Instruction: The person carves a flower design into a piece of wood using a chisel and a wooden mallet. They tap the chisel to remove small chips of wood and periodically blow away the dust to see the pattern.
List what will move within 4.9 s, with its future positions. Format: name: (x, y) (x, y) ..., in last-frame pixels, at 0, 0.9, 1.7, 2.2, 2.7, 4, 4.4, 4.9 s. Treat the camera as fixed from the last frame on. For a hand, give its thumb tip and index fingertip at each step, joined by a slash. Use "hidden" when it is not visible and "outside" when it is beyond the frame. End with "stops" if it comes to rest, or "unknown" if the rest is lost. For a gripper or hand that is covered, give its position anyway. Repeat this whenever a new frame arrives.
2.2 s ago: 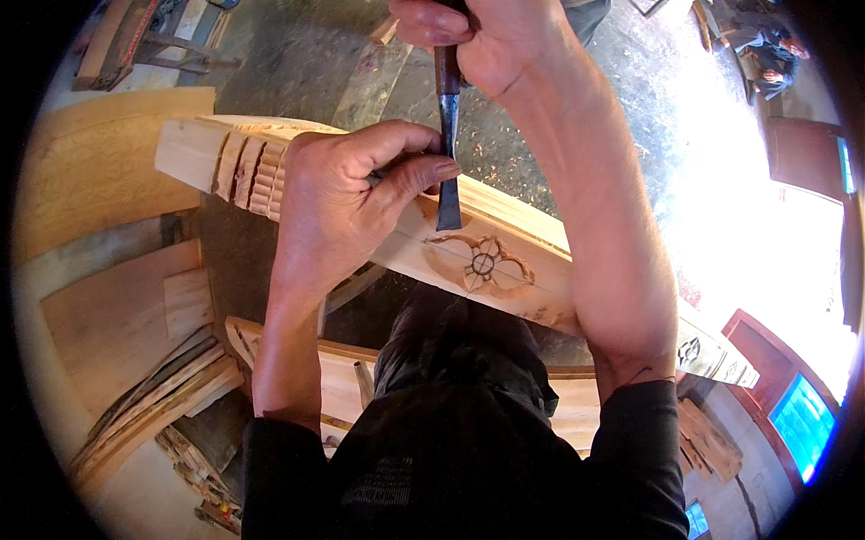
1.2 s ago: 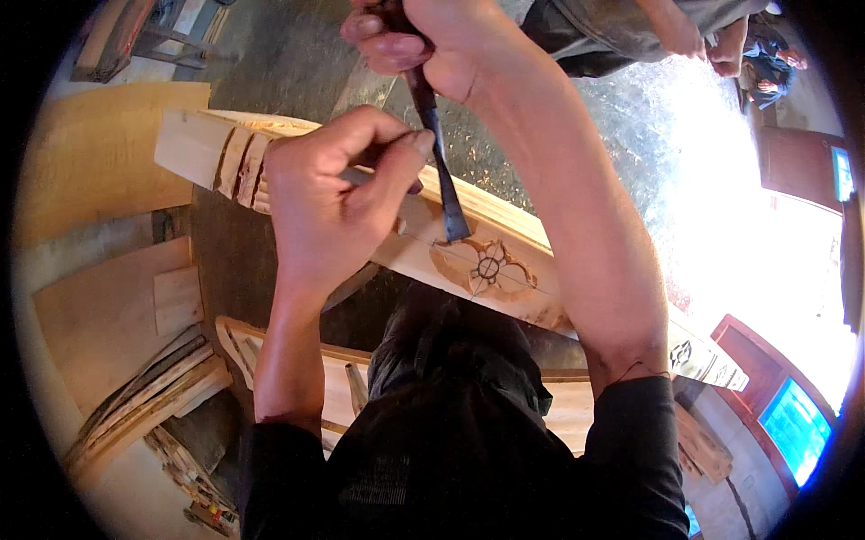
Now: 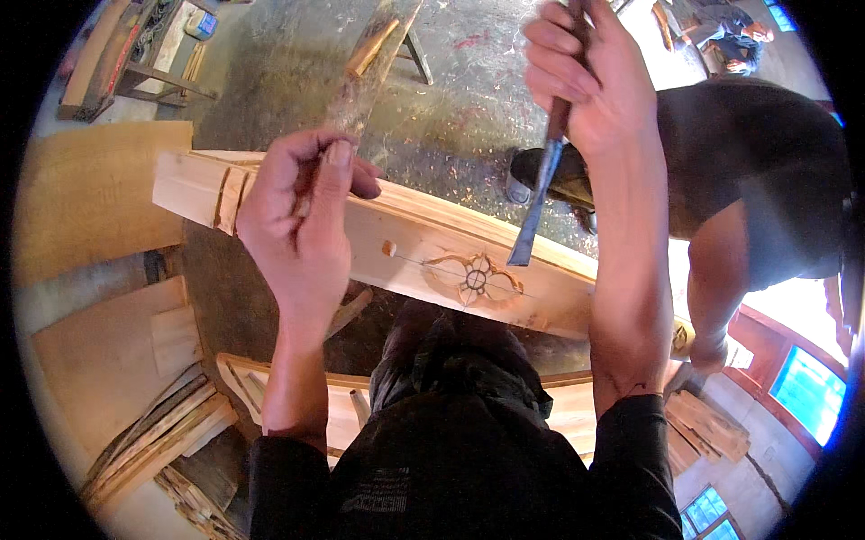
wood-handled steel chisel: (553, 146) (573, 162) (525, 154) (519, 157) (537, 168) (556, 170) stops
left hand: (339, 153)/(343, 141) (463, 370)/(462, 348) (466, 216)/(470, 199) (462, 223)/(467, 208) (465, 184)/(464, 179) (533, 218)/(517, 211) (536, 215)/(519, 208) (536, 212)/(522, 198)
right hand: outside/(571, 26) (641, 56)/(620, 77) (608, 17)/(584, 51) (607, 26)/(577, 58) (617, 41)/(585, 66) (629, 39)/(602, 67) (635, 34)/(605, 66) (635, 35)/(607, 73)

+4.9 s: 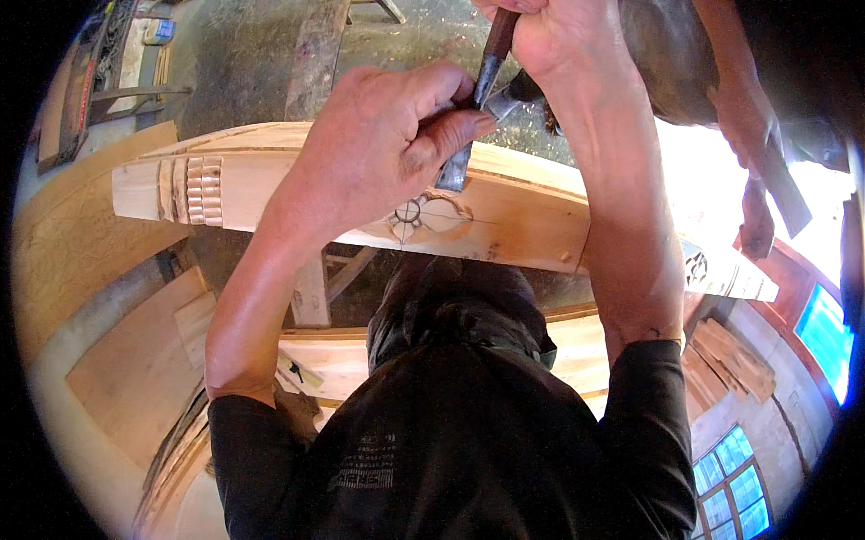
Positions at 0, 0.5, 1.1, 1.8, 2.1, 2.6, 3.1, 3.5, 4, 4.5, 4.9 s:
wood-handled steel chisel: (491, 66) (491, 77) (549, 205) (585, 311) (606, 129) (493, 45) (486, 54) (482, 40) (477, 51) (480, 49) (482, 44)
left hand: (479, 119)/(460, 107) (479, 127)/(455, 118) (396, 71)/(390, 99) (392, 267)/(384, 258) (419, 132)/(428, 132) (474, 110)/(484, 112) (469, 113)/(473, 120) (466, 117)/(467, 120) (468, 131)/(466, 127) (488, 110)/(474, 101) (481, 95)/(467, 92)
right hand: outside outside outside/(496, 112) (752, 171)/(568, 216) (745, 16)/(661, 22) outside outside outside outside outside outside

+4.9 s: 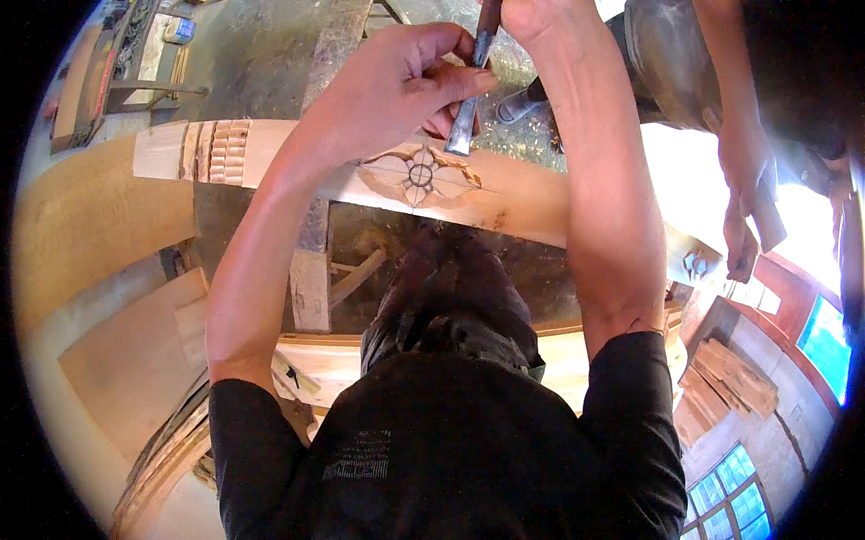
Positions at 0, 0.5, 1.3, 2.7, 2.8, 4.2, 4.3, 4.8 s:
wood-handled steel chisel: (484, 40) (476, 49) (458, 63) (472, 47) stops
left hand: (484, 81)/(471, 81) (483, 86)/(470, 84) (477, 77)/(451, 76) (481, 80)/(460, 76) (481, 79)/(460, 75) (476, 73)/(460, 70) stops

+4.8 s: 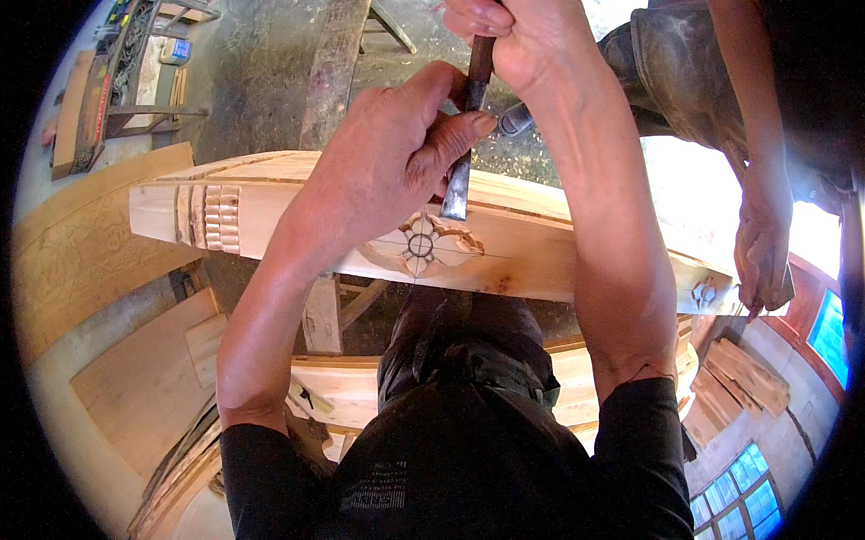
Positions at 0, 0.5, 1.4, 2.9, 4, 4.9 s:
wood-handled steel chisel: (476, 92) (474, 91) (456, 95) (548, 109) (532, 112) (524, 125)
left hand: (480, 120)/(460, 108) (478, 119)/(457, 112) (469, 108)/(444, 103) (502, 166)/(492, 152) (498, 175)/(481, 159) (486, 170)/(475, 161)
right hand: outside outside outside outside/(598, 9) outside/(588, 10) outside/(576, 22)

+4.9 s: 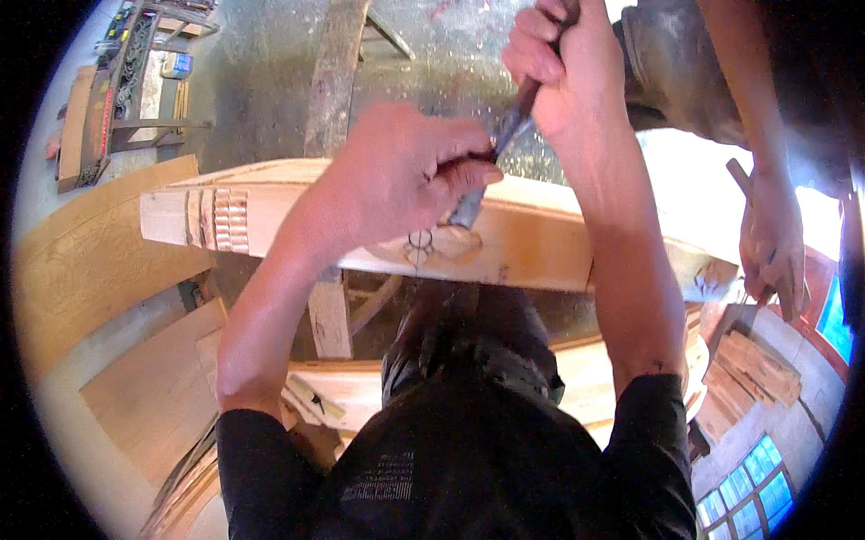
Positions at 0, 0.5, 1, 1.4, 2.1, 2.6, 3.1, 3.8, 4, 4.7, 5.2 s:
wood-handled steel chisel: (516, 119) (547, 115) (520, 103) (515, 105) (517, 114) (557, 122) (557, 122) (559, 125) (557, 127) (565, 133) (575, 122)
left hand: (482, 163)/(471, 155) (499, 167)/(489, 159) (482, 172)/(473, 166) (482, 173)/(469, 168) (486, 173)/(474, 166) (546, 169)/(526, 185) (551, 169)/(531, 182) (563, 171)/(535, 177) (564, 170)/(536, 174) (536, 126)/(510, 145) (460, 280)/(452, 206)
right hand: outside/(561, 17) outside/(605, 6) outside outside outside/(568, 9) (652, 24)/(627, 34) (663, 18)/(651, 42) (673, 18)/(649, 40) (676, 19)/(651, 41) (681, 34)/(654, 51) (708, 42)/(684, 68)

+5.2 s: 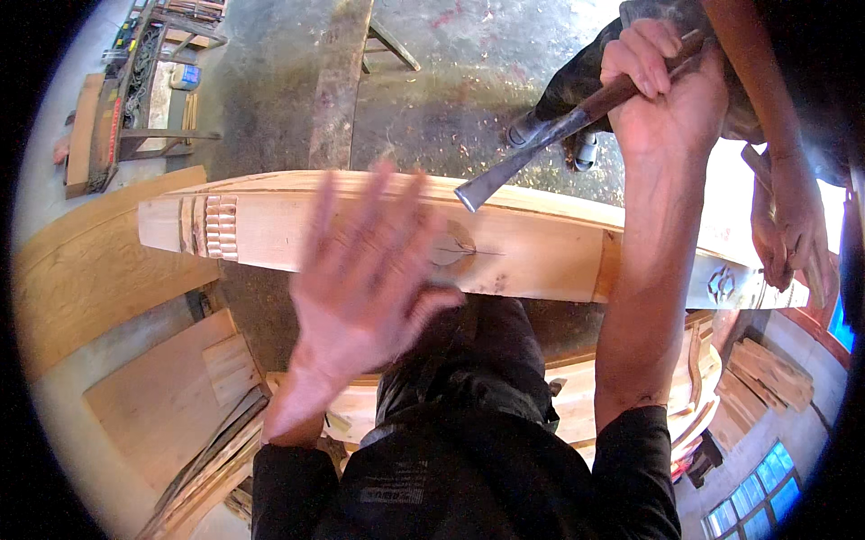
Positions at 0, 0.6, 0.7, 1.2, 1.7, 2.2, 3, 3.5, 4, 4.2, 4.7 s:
wood-handled steel chisel: (573, 121) (563, 135) (560, 135) (579, 147) (580, 146) (577, 148) (569, 152) (577, 155) (578, 161) (572, 164) (581, 158)
left hand: (454, 292)/(442, 213) (529, 386)/(541, 358) (545, 378)/(557, 350) (651, 268)/(615, 142) (666, 264)/(601, 119) (662, 269)/(603, 118) (657, 271)/(621, 128) (647, 270)/(623, 131) (652, 268)/(618, 126) (654, 271)/(624, 132) (573, 327)/(547, 259)
right hand: (705, 27)/(683, 55) (685, 16)/(658, 39) (688, 17)/(659, 37) (729, 51)/(692, 73) (724, 40)/(691, 73) (721, 34)/(689, 61) (713, 45)/(683, 75) (723, 50)/(692, 86) (723, 65)/(687, 95) (717, 81)/(682, 104) (730, 88)/(700, 110)

